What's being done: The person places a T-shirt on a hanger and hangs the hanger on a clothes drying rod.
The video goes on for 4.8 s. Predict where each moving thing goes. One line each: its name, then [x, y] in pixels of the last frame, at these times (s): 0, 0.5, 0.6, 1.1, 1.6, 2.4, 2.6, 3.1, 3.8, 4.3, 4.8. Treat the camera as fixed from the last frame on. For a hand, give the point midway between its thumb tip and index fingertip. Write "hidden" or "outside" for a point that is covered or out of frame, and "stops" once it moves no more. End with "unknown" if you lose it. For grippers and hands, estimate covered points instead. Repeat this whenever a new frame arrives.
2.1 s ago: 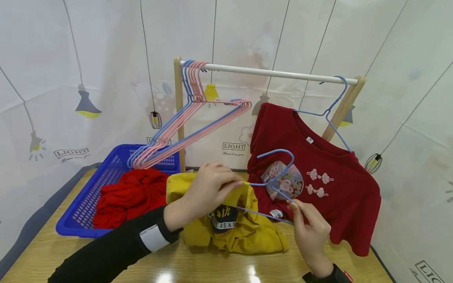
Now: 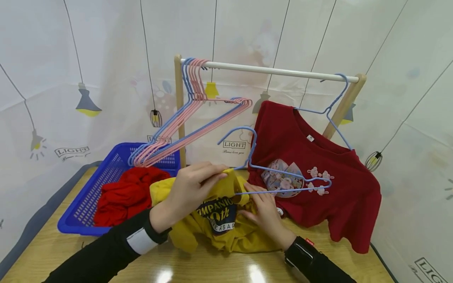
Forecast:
yellow printed T-shirt: [218, 214] [217, 213] [217, 213] [220, 214] [228, 216] [230, 217] [228, 217] [230, 214] stops
blue hanger: [248, 171] [239, 164] [236, 162] [225, 151] [216, 149] [211, 151] [211, 153] [205, 154] [202, 148] [199, 147] [202, 152]
left hand: [227, 172] [219, 169] [217, 167] [207, 160] [203, 161] [200, 163] [200, 166] [194, 165] [193, 160] [191, 158] [193, 162]
right hand: [242, 196] [251, 192] [256, 191] [277, 187] [285, 189] [279, 195] [280, 193] [293, 179] [285, 187] [290, 197] [298, 186]

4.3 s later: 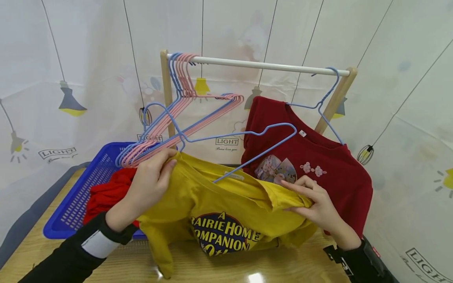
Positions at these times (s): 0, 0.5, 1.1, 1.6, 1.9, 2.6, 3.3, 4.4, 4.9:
yellow printed T-shirt: [225, 214] [224, 214] [226, 210] [231, 213] [229, 216] [228, 222] [228, 228] stops
blue hanger: [189, 145] [193, 151] [196, 159] [201, 167] [203, 173] [215, 184] [223, 185] [231, 185] [241, 182]
left hand: [181, 157] [183, 162] [185, 168] [190, 175] [192, 180] [203, 188] [209, 189] [214, 190] [184, 187]
right hand: [283, 193] [291, 182] [306, 175] [315, 174] [312, 178] [295, 180] [270, 189] [264, 191] [270, 189]

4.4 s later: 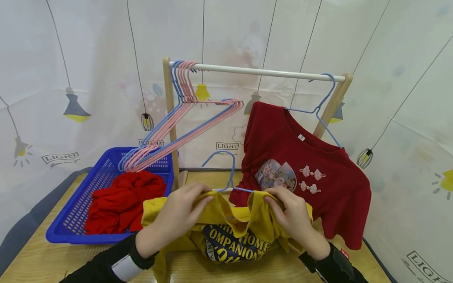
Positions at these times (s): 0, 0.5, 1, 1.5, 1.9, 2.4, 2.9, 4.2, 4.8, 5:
yellow printed T-shirt: [228, 231] [229, 229] [228, 227] [224, 225] [218, 223] [216, 224] [218, 226] [221, 230] [220, 225] [220, 225]
blue hanger: [231, 188] [241, 185] [250, 181] [262, 177] [268, 173] [266, 175] [259, 176] [239, 177] [215, 167] [214, 167]
left hand: [214, 193] [185, 190] [163, 200] [156, 203] [143, 203] [136, 222] [135, 217] [184, 191] [167, 187] [166, 188]
right hand: [264, 193] [270, 191] [277, 189] [286, 186] [291, 185] [289, 185] [283, 186] [270, 186] [297, 194] [307, 194]

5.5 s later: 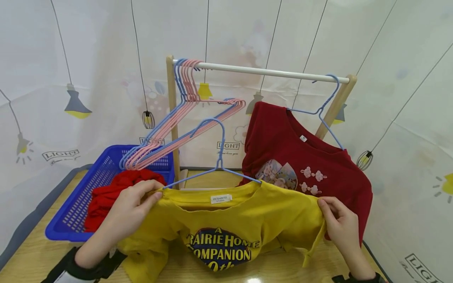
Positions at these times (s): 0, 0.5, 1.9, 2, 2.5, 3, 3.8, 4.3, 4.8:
blue hanger: [219, 171] [228, 175] [247, 175] [250, 173] [255, 170] [249, 170] [245, 171] [232, 166] [226, 161]
left hand: [168, 189] [173, 193] [177, 180] [172, 181] [158, 193] [181, 177] [187, 183] [175, 179] [171, 180]
right hand: [314, 198] [311, 210] [284, 196] [286, 195] [290, 193] [284, 192] [282, 193] [296, 198] [313, 209]

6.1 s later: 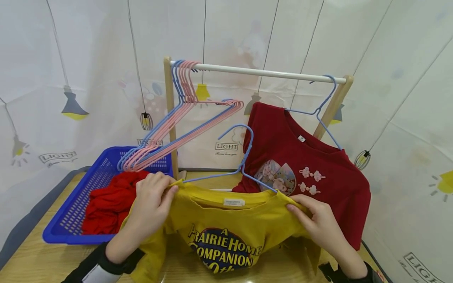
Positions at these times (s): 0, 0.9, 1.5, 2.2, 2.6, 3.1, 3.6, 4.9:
yellow printed T-shirt: [224, 231] [257, 214] [273, 190] [265, 174] [262, 177] [262, 179] [271, 182] [271, 182]
blue hanger: [241, 173] [291, 155] [312, 127] [293, 105] [287, 111] stops
left hand: [182, 186] [185, 186] [184, 193] [182, 195] [178, 199] [175, 198] [162, 200] [156, 211]
right hand: [284, 202] [325, 198] [332, 179] [313, 151] [306, 154] [306, 155] [285, 148] [174, 126]

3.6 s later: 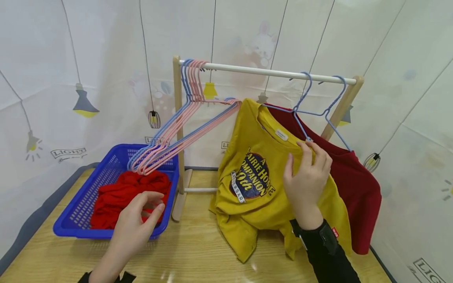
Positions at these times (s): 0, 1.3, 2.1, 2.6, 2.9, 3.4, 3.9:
pink hanger: hidden [200, 114] [200, 118] [206, 117] [213, 128] [230, 167] [246, 192]
left hand: [169, 197] [162, 208] [163, 208] [164, 209] [163, 208] [156, 207] [148, 203]
right hand: [292, 148] [182, 124] [185, 125] [196, 120] [203, 133] [225, 171] [248, 201]

